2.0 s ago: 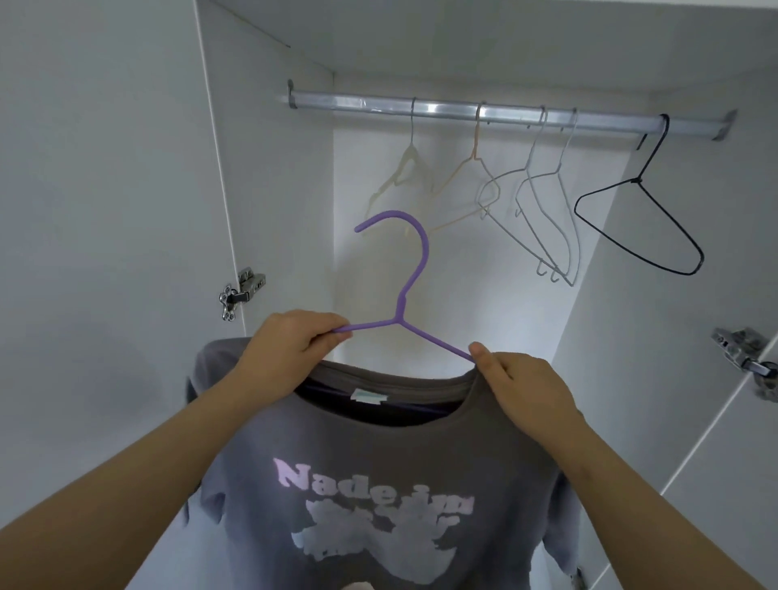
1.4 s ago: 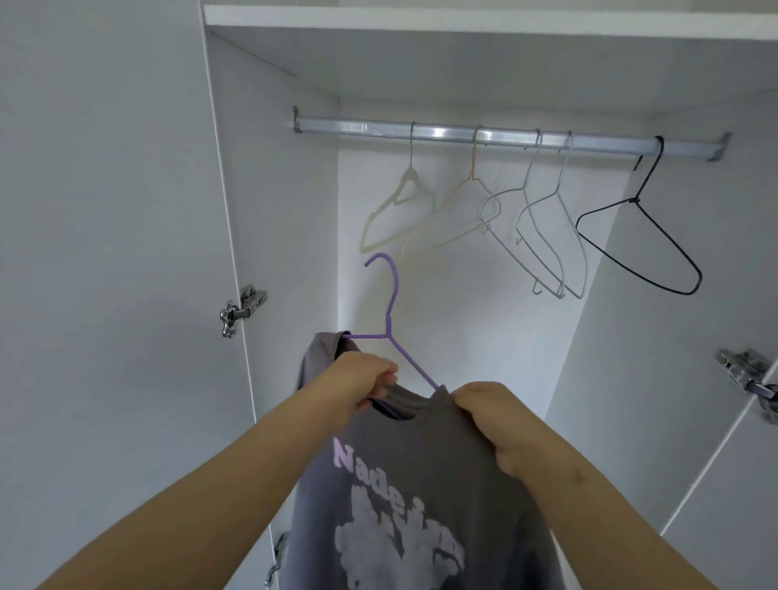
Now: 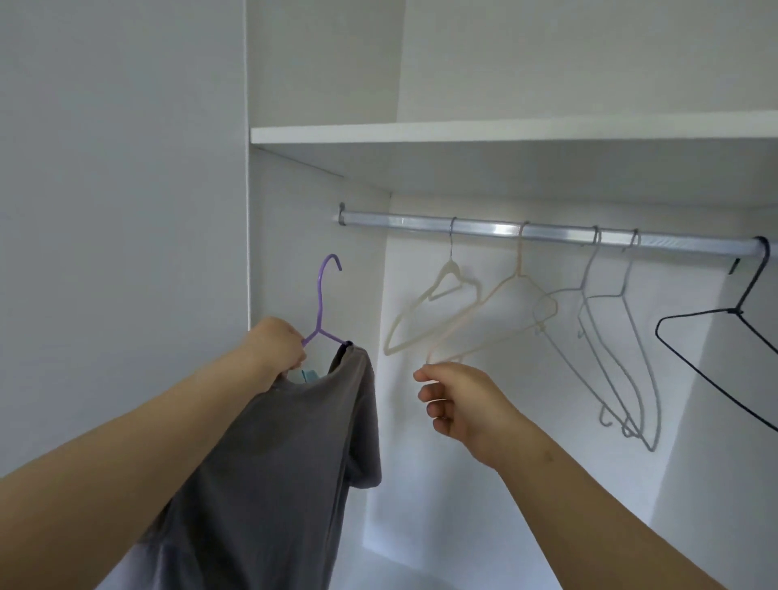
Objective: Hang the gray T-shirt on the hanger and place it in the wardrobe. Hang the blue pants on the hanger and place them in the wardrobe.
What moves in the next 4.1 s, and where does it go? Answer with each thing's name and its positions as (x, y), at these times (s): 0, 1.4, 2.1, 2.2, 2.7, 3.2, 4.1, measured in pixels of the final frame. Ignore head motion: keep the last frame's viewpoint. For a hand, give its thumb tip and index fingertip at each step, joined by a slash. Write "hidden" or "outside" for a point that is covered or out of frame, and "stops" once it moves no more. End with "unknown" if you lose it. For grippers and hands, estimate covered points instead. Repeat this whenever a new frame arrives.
gray T-shirt: (286, 480) (327, 358) (342, 410) (342, 410) (342, 410) hidden hidden
purple hanger: (319, 328) (347, 254) (363, 277) (363, 277) hidden hidden hidden
left hand: (299, 352)/(300, 355) (330, 266)/(331, 262) (493, 429)/(500, 433) (532, 515)/(543, 521) outside unknown
right hand: (419, 375)/(412, 381) (394, 272)/(389, 278) (521, 476)/(511, 488) (562, 564)/(552, 580) outside unknown

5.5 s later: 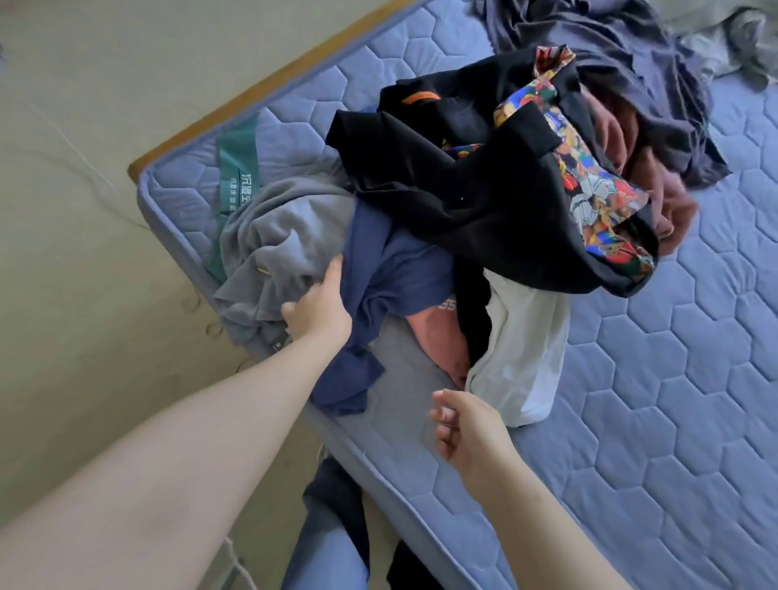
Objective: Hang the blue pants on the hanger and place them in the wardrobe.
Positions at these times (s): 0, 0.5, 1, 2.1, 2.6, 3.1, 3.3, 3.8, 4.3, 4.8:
blue pants: (379, 286) (417, 347) (511, 496) (604, 571) outside outside outside outside outside hidden
left hand: (328, 306)/(335, 254) (394, 393)/(413, 392) outside outside outside outside outside unknown
right hand: (433, 403)/(433, 401) (482, 457)/(483, 461) (635, 537)/(599, 569) outside outside outside outside unknown

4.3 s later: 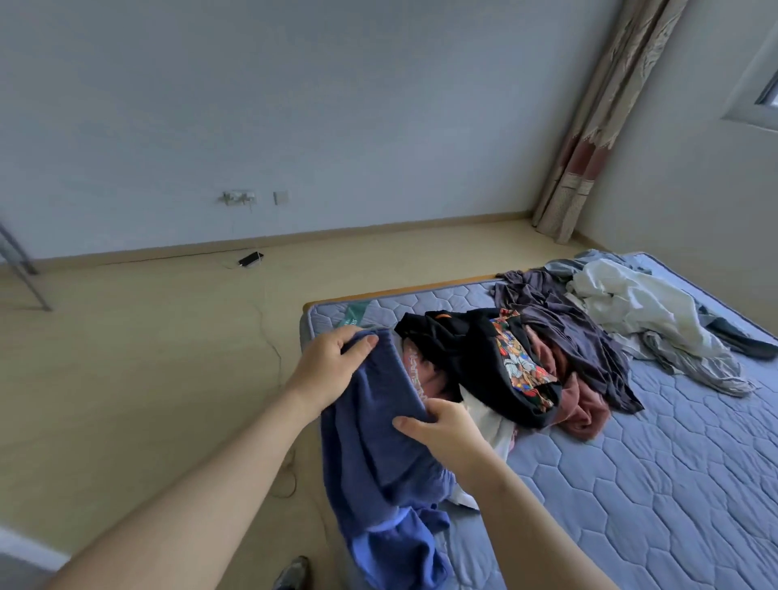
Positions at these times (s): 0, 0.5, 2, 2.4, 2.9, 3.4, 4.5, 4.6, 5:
blue pants: (383, 456) (162, 563) hidden hidden hidden hidden hidden hidden hidden
left hand: (373, 334)/(378, 350) (43, 431)/(39, 460) unknown
right hand: (392, 417)/(408, 425) (131, 475)/(148, 480) unknown

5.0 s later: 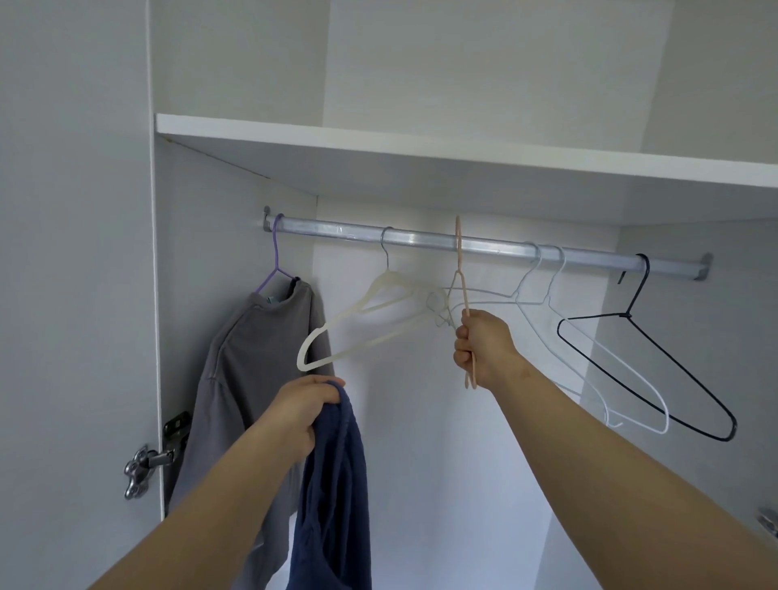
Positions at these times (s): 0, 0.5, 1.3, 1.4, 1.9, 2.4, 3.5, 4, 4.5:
blue pants: (333, 493) (341, 484) (351, 524) (355, 537) outside outside outside outside outside
peach hanger: (461, 302) (462, 292) (458, 343) (461, 354) (493, 403) (516, 419) (430, 514) outside outside
left hand: (338, 399)/(347, 388) (342, 391)/(351, 381) (357, 417)/(367, 408) (360, 431)/(370, 423) (383, 475)/(387, 472) (406, 493)/(410, 492) (384, 454)/(404, 450) (345, 485)/(346, 495) (274, 461)/(278, 470)
right hand: (467, 329)/(462, 319) (465, 325)/(455, 312) (457, 382)/(453, 364) (461, 400)/(459, 381) (508, 480)/(502, 454) (540, 506)/(533, 478) (479, 571)/outside (485, 547)/(473, 557) (474, 565)/outside

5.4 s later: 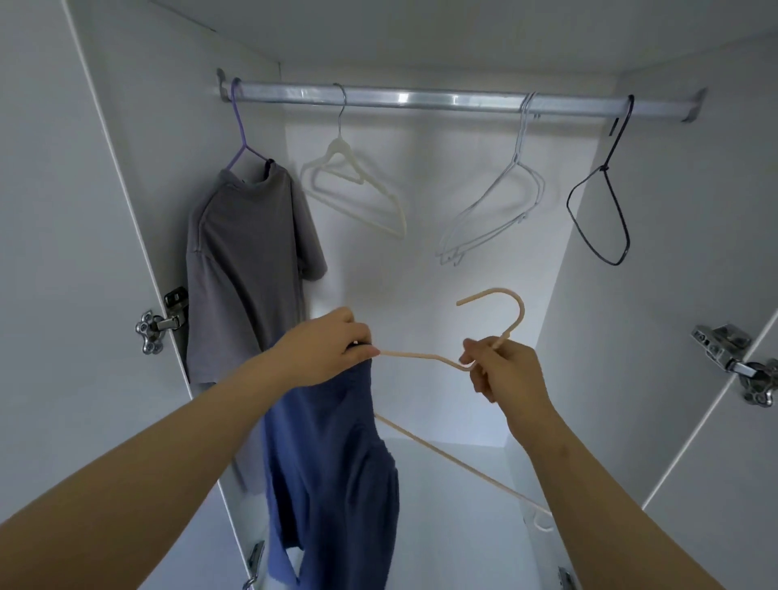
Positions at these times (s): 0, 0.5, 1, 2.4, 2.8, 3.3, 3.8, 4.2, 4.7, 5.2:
blue pants: (331, 468) (370, 454) (339, 441) (339, 453) (359, 471) (391, 475) (395, 454) (335, 444) (310, 416) (285, 305)
peach hanger: (452, 395) (504, 324) (477, 304) (385, 346) (393, 334) (398, 337) (373, 303) (337, 305) (305, 264) (294, 166)
left hand: (378, 343)/(367, 352) (409, 306)/(395, 310) (371, 289)/(356, 296) (285, 334)/(273, 342) (293, 331)/(299, 347) (315, 322)/(315, 333) (397, 306)/(404, 319) (333, 325)/(343, 326) (288, 276)/(308, 280) (279, 170)/(291, 176)
right hand: (468, 338)/(462, 355) (390, 364)/(402, 331) (382, 406)/(391, 421) (500, 418)/(519, 421) (472, 376)/(479, 368) (468, 364)/(500, 390) (430, 356)/(414, 371) (420, 360)/(407, 372) (399, 308)/(388, 317) (382, 203)/(378, 205)

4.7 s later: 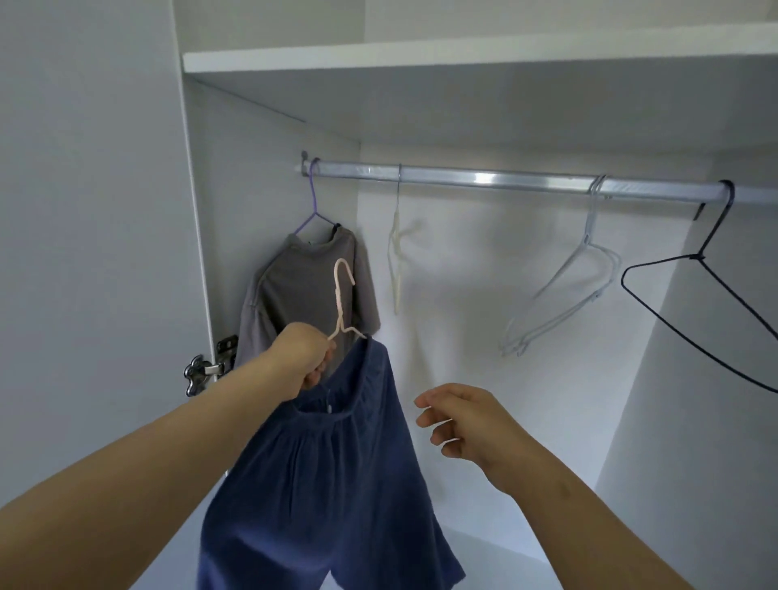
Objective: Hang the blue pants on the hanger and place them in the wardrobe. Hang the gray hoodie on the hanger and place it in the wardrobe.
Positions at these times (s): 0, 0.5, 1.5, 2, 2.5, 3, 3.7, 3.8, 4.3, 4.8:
blue pants: (328, 487) (326, 362) (339, 331) (329, 340) (329, 340) hidden hidden hidden hidden hidden
peach hanger: (340, 331) (349, 235) (354, 213) (356, 218) (356, 218) hidden hidden hidden hidden hidden
left hand: (321, 341)/(337, 349) (335, 238)/(343, 245) (337, 217)/(345, 217) (444, 281)/(455, 281) (577, 508)/(592, 520) outside unknown
right hand: (423, 393)/(411, 401) (426, 277)/(421, 278) (407, 272)/(403, 274) (463, 333)/(459, 334) (598, 541)/(587, 539) outside unknown

